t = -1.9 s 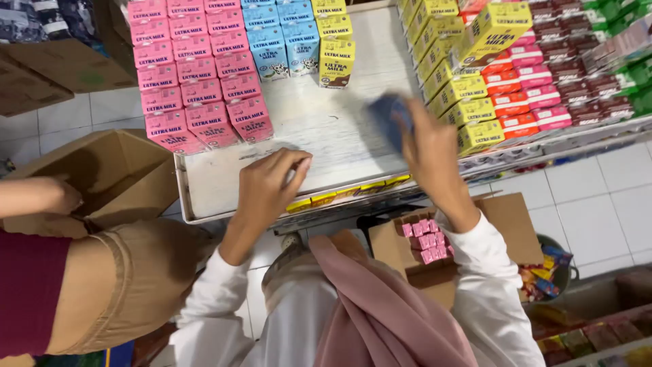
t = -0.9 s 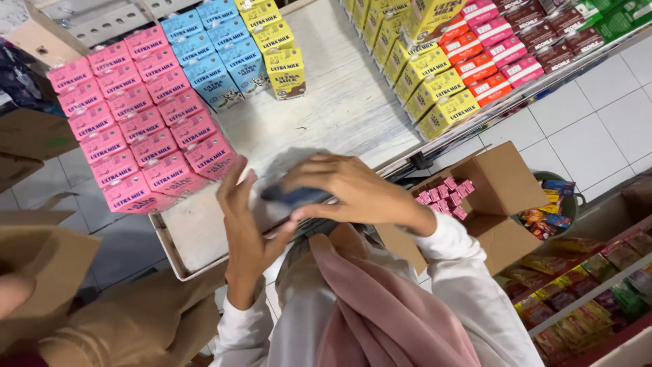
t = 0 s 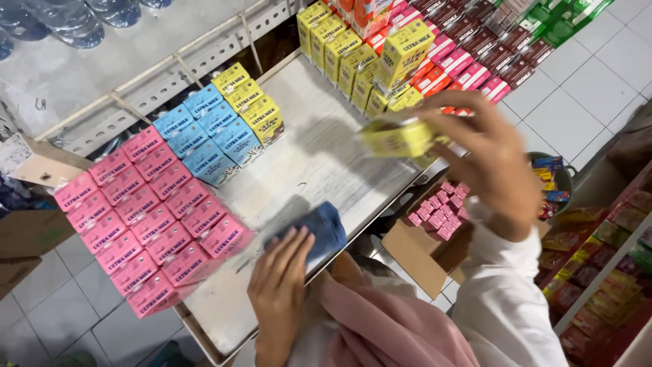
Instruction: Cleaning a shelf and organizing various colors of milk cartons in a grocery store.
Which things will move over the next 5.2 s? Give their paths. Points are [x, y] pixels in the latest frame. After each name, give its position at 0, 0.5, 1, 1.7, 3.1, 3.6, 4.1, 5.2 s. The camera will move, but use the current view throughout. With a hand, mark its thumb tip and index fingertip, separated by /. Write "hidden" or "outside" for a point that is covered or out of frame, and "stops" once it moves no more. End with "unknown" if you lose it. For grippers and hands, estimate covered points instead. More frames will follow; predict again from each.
blue cleaning cloth: [314, 234] [364, 234] stops
yellow milk carton: [399, 137] [462, 82] [453, 84] [445, 79] [450, 81] stops
yellow milk carton: [265, 119] [265, 119] [265, 119] [265, 119] [321, 142] [485, 159] [468, 116] [464, 113]
left hand: [308, 257]/[308, 234] [409, 140]/[378, 79] [449, 126]/[390, 58] [432, 117]/[395, 68] [312, 160]/[318, 130] [470, 213]/[442, 129] [389, 107]/[369, 76] [451, 152]/[384, 82]
right hand: [429, 142]/[417, 113] [478, 91]/[472, 53] [470, 104]/[479, 35] [453, 101]/[434, 28] [425, 188]/[424, 161] [482, 159]/[487, 130] [471, 129]/[476, 90] [459, 132]/[472, 90]

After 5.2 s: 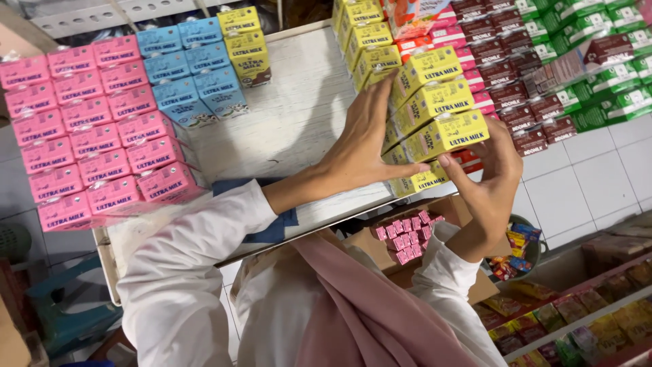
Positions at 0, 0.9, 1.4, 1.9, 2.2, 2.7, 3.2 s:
yellow milk carton: [448, 136] [463, 119] stops
yellow milk carton: [250, 58] [266, 46] [312, 104] [433, 258] [463, 285] [534, 199] [495, 124]
yellow milk carton: [239, 22] [262, 7] [310, 73] [424, 223] [450, 259] [402, 153] [530, 22]
left hand: [425, 170]/[387, 71] [257, 49]/outside [306, 131]/[297, 57] [423, 273]/[427, 192] [416, 271]/[464, 204] [453, 203]/[455, 65] [531, 61]/outside
right hand: [441, 154]/[470, 116] [319, 195]/[320, 192] [337, 190]/[348, 168] [390, 257]/[450, 239] [427, 281]/[473, 242] [543, 213]/[594, 176] [478, 127]/[543, 96]

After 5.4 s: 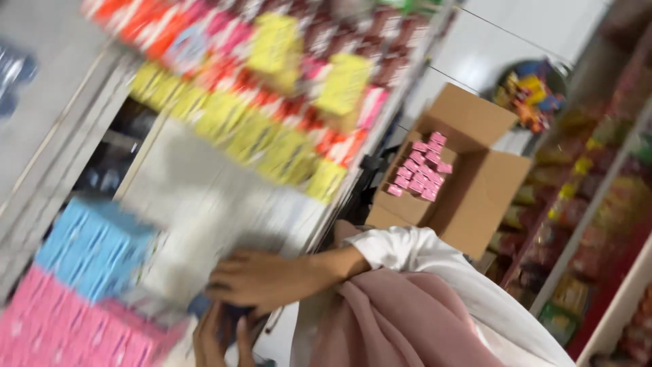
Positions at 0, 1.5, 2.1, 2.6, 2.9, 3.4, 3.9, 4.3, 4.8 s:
blue cleaning cloth: [224, 306] [110, 150] [69, 190] [68, 203] [57, 211] [57, 227] [76, 240] outside [109, 180]
light blue milk carton: [130, 248] [130, 248] [130, 248] [130, 248] [130, 248] [150, 252] [145, 256] [110, 260] [110, 260]
right hand: [257, 319]/[208, 294] [171, 140]/[147, 112] [135, 190]/[105, 161] [141, 205]/[100, 197] [146, 203]/[101, 203] [178, 215]/[135, 217] [240, 231]/[188, 232] [229, 185]/[192, 176] [174, 169]/[131, 145]

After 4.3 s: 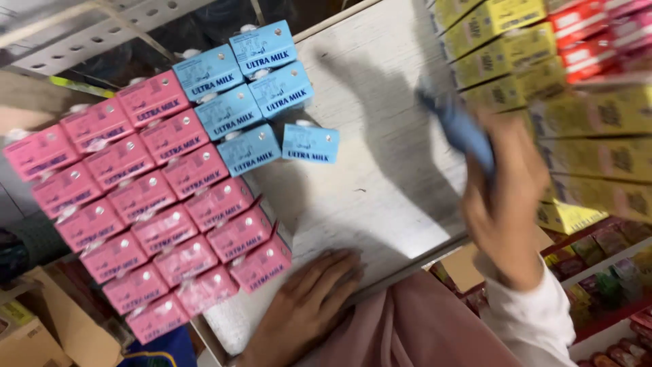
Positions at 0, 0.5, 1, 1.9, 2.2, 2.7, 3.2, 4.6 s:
blue cleaning cloth: [461, 131] [337, 36] [309, 34] [368, 157] [360, 239] [330, 278] [333, 298] [328, 246]
left hand: [347, 312]/[358, 275] [343, 301]/[357, 266] [350, 297]/[353, 266] [352, 292]/[350, 257] [348, 292]/[343, 259] [347, 303]/[348, 268] [320, 341]/[316, 302] outside
right hand: [472, 150]/[458, 117] [353, 77]/[349, 23] [315, 55]/[311, 9] [384, 193]/[363, 162] [389, 260]/[353, 232] [341, 284]/[339, 255] outside outside

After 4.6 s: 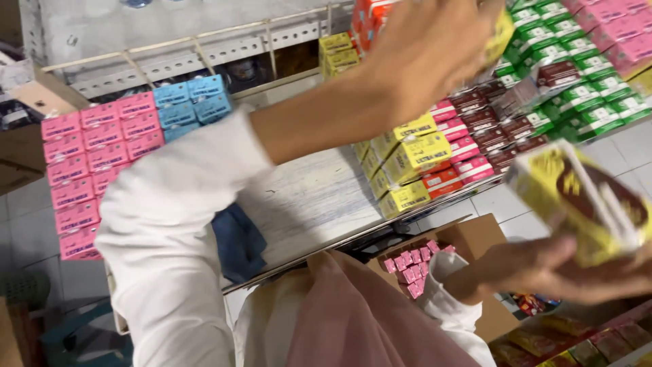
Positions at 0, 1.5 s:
yellow milk carton: [578, 202] [323, 139]
right hand: [565, 217]/outside [312, 162]/[338, 115]

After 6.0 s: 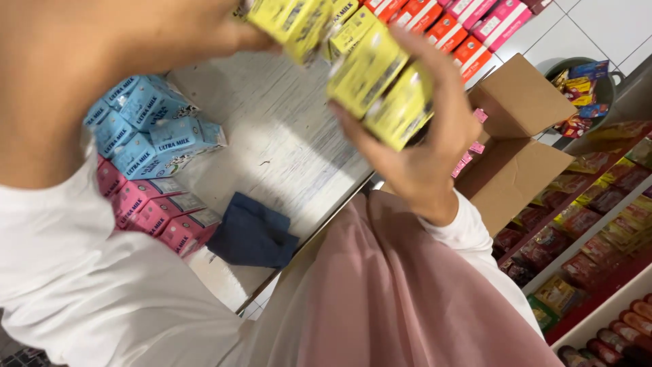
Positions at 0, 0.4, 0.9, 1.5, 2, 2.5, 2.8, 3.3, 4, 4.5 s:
yellow milk carton: [367, 69] [307, 83] [320, 68] [294, 39] [282, 13] [280, 11] [278, 7] [280, 9] stops
yellow milk carton: [402, 105] [331, 105] [345, 93] [318, 66] [308, 42] [304, 41] [303, 37] [305, 34] [304, 35] [307, 44]
yellow milk carton: [290, 22] [262, 39] [282, 16] [272, 16] outside outside outside hidden hidden hidden
left hand: [282, 50]/[278, 14] [250, 41]/[260, 14] [227, 7]/outside [227, 14]/outside [241, 33]/outside [248, 21]/[233, 14] [250, 20]/[230, 9] unknown
right hand: [336, 102]/[403, 41] [300, 108]/[324, 58] [334, 136]/[384, 80] [308, 88]/[348, 51] [301, 102]/[345, 52] [294, 77]/[321, 84] [292, 71]/[322, 83] [292, 70]/[322, 72] [292, 72]/[320, 68] [298, 78]/[316, 65]

